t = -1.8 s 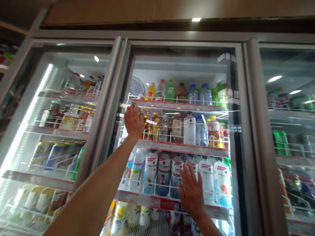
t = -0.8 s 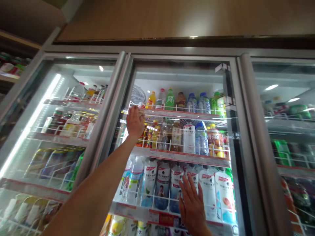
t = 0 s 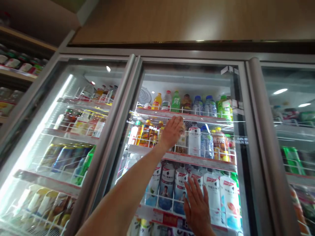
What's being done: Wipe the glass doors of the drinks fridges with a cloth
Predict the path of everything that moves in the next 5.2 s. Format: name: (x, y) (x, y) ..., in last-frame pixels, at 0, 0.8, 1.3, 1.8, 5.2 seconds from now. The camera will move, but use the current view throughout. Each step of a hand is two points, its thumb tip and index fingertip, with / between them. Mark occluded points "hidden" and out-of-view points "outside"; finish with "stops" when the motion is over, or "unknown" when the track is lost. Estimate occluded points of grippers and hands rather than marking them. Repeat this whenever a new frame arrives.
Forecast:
small beige cloth: (180, 125) (165, 123) (178, 132) (175, 134) (215, 160)
left hand: (177, 127)/(178, 119) (165, 127)/(167, 119) (174, 137)/(178, 123) (152, 141)/(149, 129) (150, 196)/(152, 173)
right hand: (187, 197)/(184, 183) (187, 198)/(185, 183) (190, 176)/(192, 162) (177, 138)/(176, 127) (212, 178)/(207, 164)

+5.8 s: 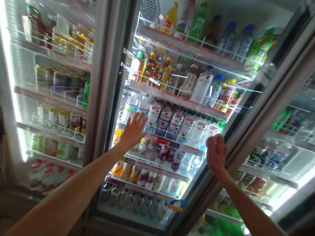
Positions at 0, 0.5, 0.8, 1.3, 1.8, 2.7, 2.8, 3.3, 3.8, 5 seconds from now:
small beige cloth: (215, 142) (219, 138) (222, 135) (203, 121) (187, 117) (150, 149) (158, 126) (161, 106) (150, 107) (168, 140)

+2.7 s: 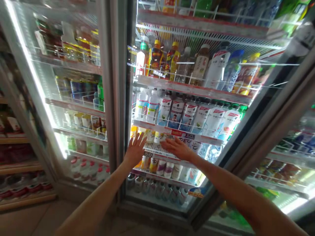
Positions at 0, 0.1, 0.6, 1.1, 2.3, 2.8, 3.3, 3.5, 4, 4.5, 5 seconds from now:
small beige cloth: (166, 141) (172, 118) (173, 97) (161, 99) (183, 131) (197, 139) (222, 147) (239, 133) (247, 136) (223, 130) (226, 127)
left hand: (142, 148)/(146, 137) (140, 148)/(144, 137) (135, 148)/(139, 137) (136, 154)/(140, 142) (158, 146)/(164, 135) (166, 142)/(170, 130) (167, 142)/(172, 130) (167, 141)/(173, 129) (158, 134)/(164, 122) (156, 134)/(162, 122) (151, 135)/(156, 123)
right hand: (172, 147)/(162, 143) (173, 132)/(165, 125) (170, 115)/(163, 104) (163, 117)/(153, 108) (188, 139)/(181, 132) (202, 145)/(195, 139) (220, 151)/(221, 142) (230, 143)/(233, 132) (235, 141)/(242, 131) (213, 137)/(217, 127) (208, 132)/(214, 121)

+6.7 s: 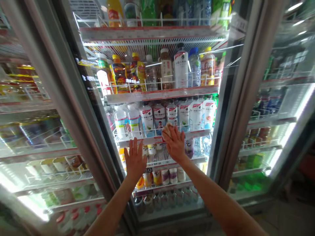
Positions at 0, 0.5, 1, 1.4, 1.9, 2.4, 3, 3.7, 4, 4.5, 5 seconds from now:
small beige cloth: (168, 131) (169, 124) (172, 123) (177, 115) (168, 114) (151, 124) (167, 122) (199, 116) (202, 124) (198, 131) (199, 130)
left hand: (144, 153)/(142, 141) (145, 153)/(142, 140) (146, 153)/(143, 140) (140, 147)/(134, 134) (135, 148)/(127, 134) (129, 150)/(124, 137) (134, 148)/(126, 136) (150, 138)/(142, 125) (150, 137)/(142, 125) (152, 140)/(143, 128) (152, 142)/(143, 130)
right hand: (172, 138)/(168, 129) (174, 132)/(169, 123) (177, 130)/(172, 121) (178, 127)/(175, 116) (165, 127)/(163, 116) (153, 133)/(150, 123) (167, 132)/(162, 122) (191, 125)/(191, 116) (195, 131)/(194, 123) (193, 140)/(191, 131) (193, 138)/(192, 129)

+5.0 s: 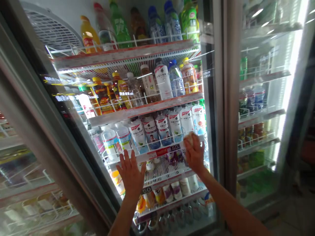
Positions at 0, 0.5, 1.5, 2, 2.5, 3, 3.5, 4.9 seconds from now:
small beige cloth: (190, 140) (189, 134) (199, 110) (192, 106) (194, 105) (159, 118) (143, 118) (158, 123)
left hand: (144, 161)/(132, 150) (144, 162)/(133, 152) (133, 159)/(120, 149) (125, 153)/(111, 142) (122, 154)/(110, 143) (124, 150)/(111, 141) (113, 155)/(99, 146) (145, 146)/(135, 134)
right hand: (186, 149)/(183, 140) (185, 143)/(182, 133) (189, 120)/(188, 110) (184, 116)/(182, 105) (187, 114)/(186, 104) (162, 125)/(155, 117) (146, 130)/(137, 121) (165, 132)/(157, 125)

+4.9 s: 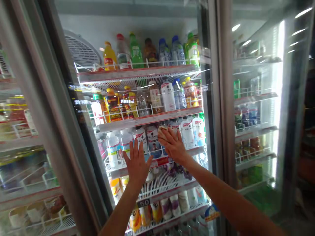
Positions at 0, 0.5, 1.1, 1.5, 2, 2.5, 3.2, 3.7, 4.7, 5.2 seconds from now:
small beige cloth: (163, 132) (168, 137) (181, 139) (173, 148) (176, 158) (173, 158) (154, 144) (129, 149) (138, 138) (155, 142)
left hand: (150, 154)/(141, 141) (151, 153)/(142, 141) (152, 156)/(143, 144) (156, 165)/(148, 153) (155, 172)/(149, 160) (151, 177)/(145, 164) (125, 187)/(117, 173) (118, 187)/(110, 173) (129, 158)/(118, 144) (136, 153)/(126, 139)
right hand: (168, 142)/(161, 134) (174, 144)/(167, 136) (184, 148)/(178, 140) (179, 154)/(173, 147) (182, 163)/(175, 156) (179, 164)/(172, 157) (154, 159)/(148, 150) (134, 162)/(125, 155) (144, 145)/(134, 139) (163, 146)/(153, 140)

